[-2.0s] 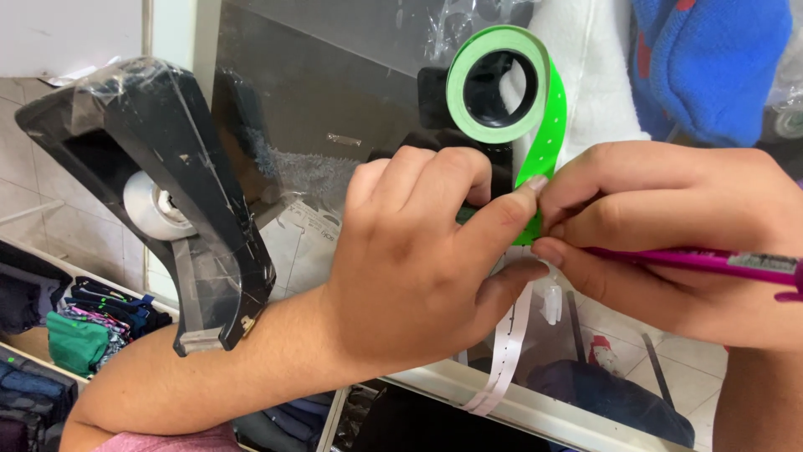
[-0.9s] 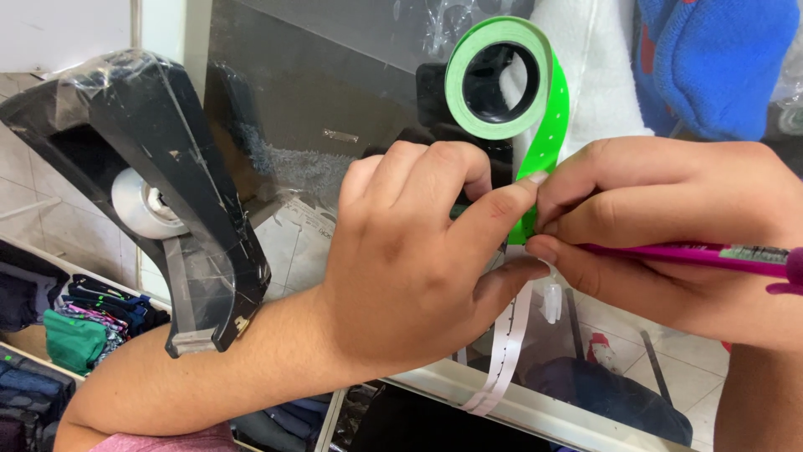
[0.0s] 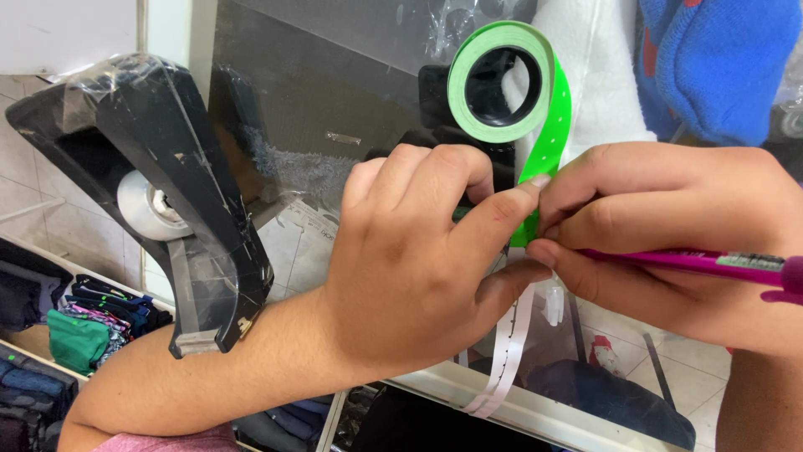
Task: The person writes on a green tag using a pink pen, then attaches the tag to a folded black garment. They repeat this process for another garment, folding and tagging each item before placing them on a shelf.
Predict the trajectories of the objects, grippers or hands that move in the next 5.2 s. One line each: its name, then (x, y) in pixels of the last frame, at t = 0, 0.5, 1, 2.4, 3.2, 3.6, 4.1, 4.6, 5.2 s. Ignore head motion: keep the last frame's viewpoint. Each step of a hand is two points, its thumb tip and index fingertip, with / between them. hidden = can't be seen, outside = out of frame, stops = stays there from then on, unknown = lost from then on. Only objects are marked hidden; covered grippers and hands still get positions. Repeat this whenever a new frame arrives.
pink pen: (696, 261) (701, 254) (702, 257) (703, 262) (699, 265) (704, 264) (710, 260) (713, 241) (706, 246)
left hand: (549, 239)/(529, 185) (563, 257)/(529, 187) (562, 254)/(529, 189) (565, 258)/(531, 187) (564, 256)/(530, 186) (566, 258)/(532, 188) (561, 258)/(531, 188) stops
right hand: (531, 250)/(569, 268) (537, 239)/(580, 264) (538, 235)/(578, 264) (541, 234)/(590, 266) (540, 233)/(592, 266) (542, 232)/(598, 268) (543, 228)/(602, 263) (548, 212)/(584, 244) (537, 229)/(568, 250)

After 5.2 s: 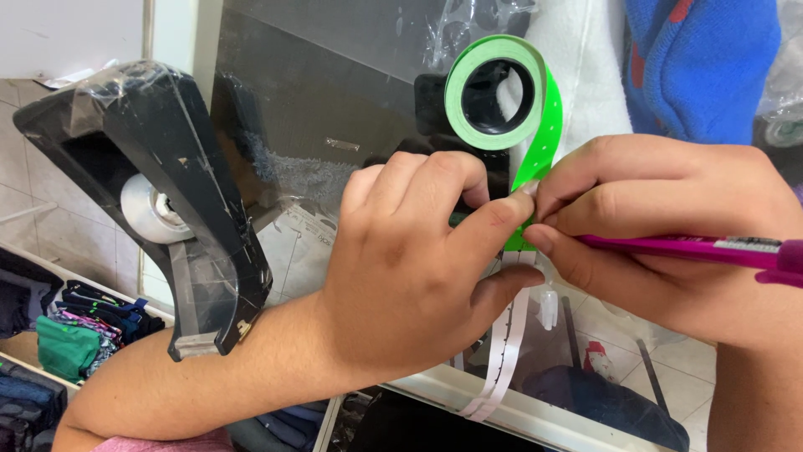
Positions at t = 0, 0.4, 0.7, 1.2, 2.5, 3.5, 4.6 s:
pink pen: (690, 247) (693, 245) (693, 247) (691, 256) (690, 253) (721, 205) (699, 50)
left hand: (554, 265)/(520, 200) (553, 265)/(523, 196) (557, 263)/(523, 195) (557, 263)/(523, 196) (555, 260)/(523, 194) (556, 267)/(530, 193) (567, 269)/(566, 218)
right hand: (530, 232)/(560, 252) (534, 224)/(565, 250) (536, 223)/(565, 248) (536, 227)/(567, 251) (538, 219)/(575, 252) (551, 204)/(595, 241) (641, 194)/(730, 8)

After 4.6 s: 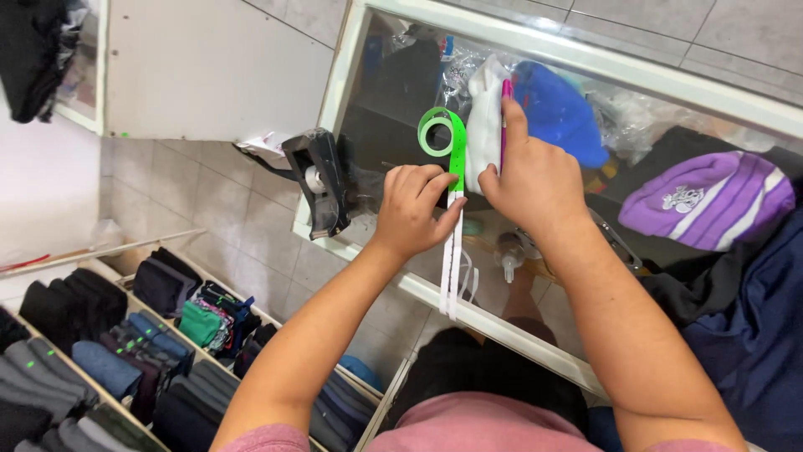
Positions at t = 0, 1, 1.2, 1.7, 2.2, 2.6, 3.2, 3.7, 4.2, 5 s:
pink pen: (506, 119) (504, 145) stops
roll of green labels: (439, 133) (457, 132) (457, 136) (447, 133) (444, 134) stops
small green tag: hidden hidden hidden hidden hidden hidden (450, 243) (398, 281) (308, 299) (242, 343)
left hand: (461, 198)/(455, 174) (430, 205)/(433, 189) (428, 216)/(429, 189) (443, 216)/(443, 199) (449, 216)/(449, 203) (443, 213)/(445, 207) (440, 260)/(443, 253) (395, 277)/(401, 264) (299, 299)/(312, 293) (231, 345)/(248, 335)
right hand: (491, 170)/(509, 106) (459, 213)/(463, 197) (457, 219)/(458, 210) (456, 216)/(450, 208) (463, 217)/(457, 210) (465, 221)/(463, 211) (458, 237)/(452, 245) (402, 276)/(406, 277) (318, 248)/(325, 248) (309, 223)/(314, 228)

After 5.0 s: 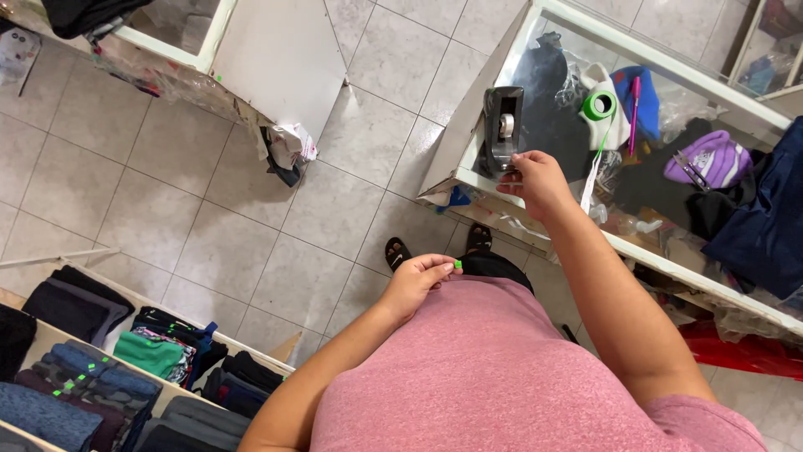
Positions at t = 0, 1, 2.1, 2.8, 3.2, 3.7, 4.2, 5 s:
small green tag: (458, 265) (461, 265) (496, 250) (493, 248) (493, 249) (494, 252) (493, 258) hidden
left hand: (452, 266)/(458, 260) (449, 259)/(459, 261) (485, 254)/(488, 242) (484, 249)/(483, 239) (490, 251)/(488, 240) (496, 255)/(495, 244) (492, 262)/(491, 250) (500, 260)/(501, 249)
right hand: (516, 156)/(511, 162) (512, 178)/(511, 180) (513, 254)/(513, 250) (504, 250)/(504, 248) (502, 250)/(503, 247) (503, 253)/(505, 249) stops

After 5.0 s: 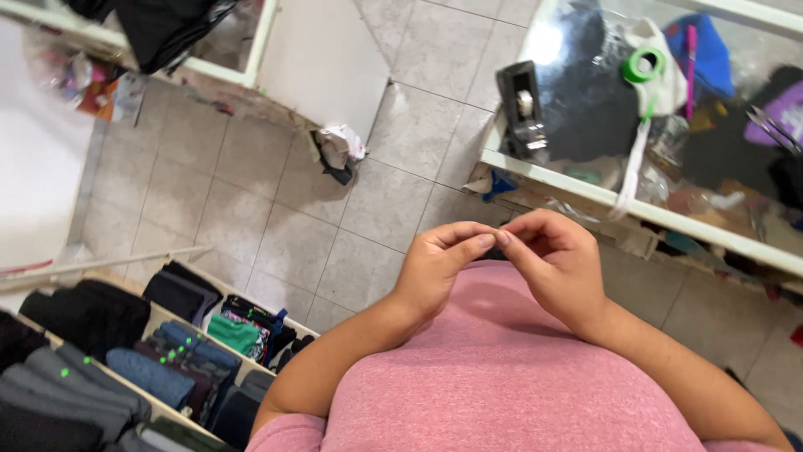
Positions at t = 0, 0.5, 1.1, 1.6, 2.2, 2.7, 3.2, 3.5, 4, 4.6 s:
small green tag: hidden hidden (144, 270) (68, 109) (62, 37) (117, 55) (128, 36) (125, 33) hidden hidden
left hand: (494, 237)/(497, 227) (408, 235)/(413, 231) (135, 271)/(143, 266) (49, 122)/(61, 120) (83, 9)/outside (112, 22)/(117, 17) (108, 25)/(113, 21) (102, 20)/(108, 19) (107, 24)/(110, 20) (115, 27)/(122, 24)
right hand: (498, 235)/(502, 230) (414, 233)/(414, 227) (149, 267)/(152, 267) (71, 107)/(72, 109) (62, 38)/(66, 39) (114, 57)/(117, 57) (128, 40)/(130, 41) (125, 37)/(128, 39) (112, 30)/(121, 39) (75, 15)/(71, 6)

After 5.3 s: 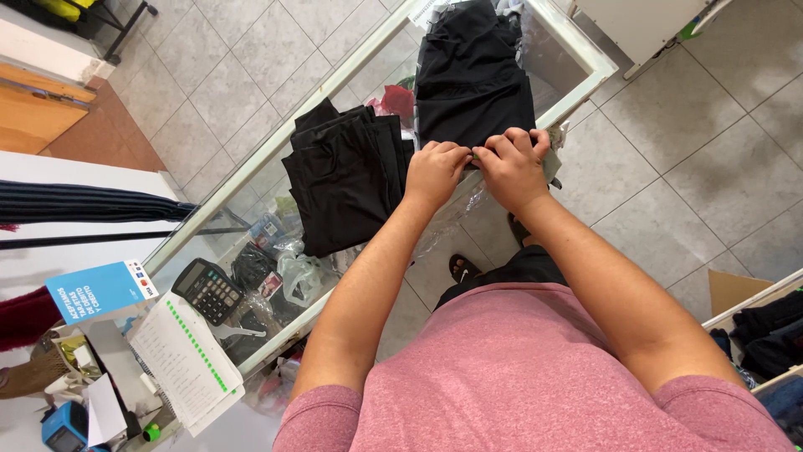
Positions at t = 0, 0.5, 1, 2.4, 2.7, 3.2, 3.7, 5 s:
left hand: (468, 158)/(467, 153) (468, 157)/(468, 151) (474, 156)/(473, 141) (474, 163)/(475, 150) (470, 162)/(472, 157) (467, 157)/(472, 156) (472, 162)/(473, 155) (476, 174)/(475, 169)
right hand: (477, 155)/(479, 151) (485, 161)/(485, 145) (485, 156)/(486, 148) (484, 157)/(483, 159) (484, 160)/(483, 158) (481, 163)/(480, 153) (482, 165)/(482, 145) (487, 165)/(493, 167)

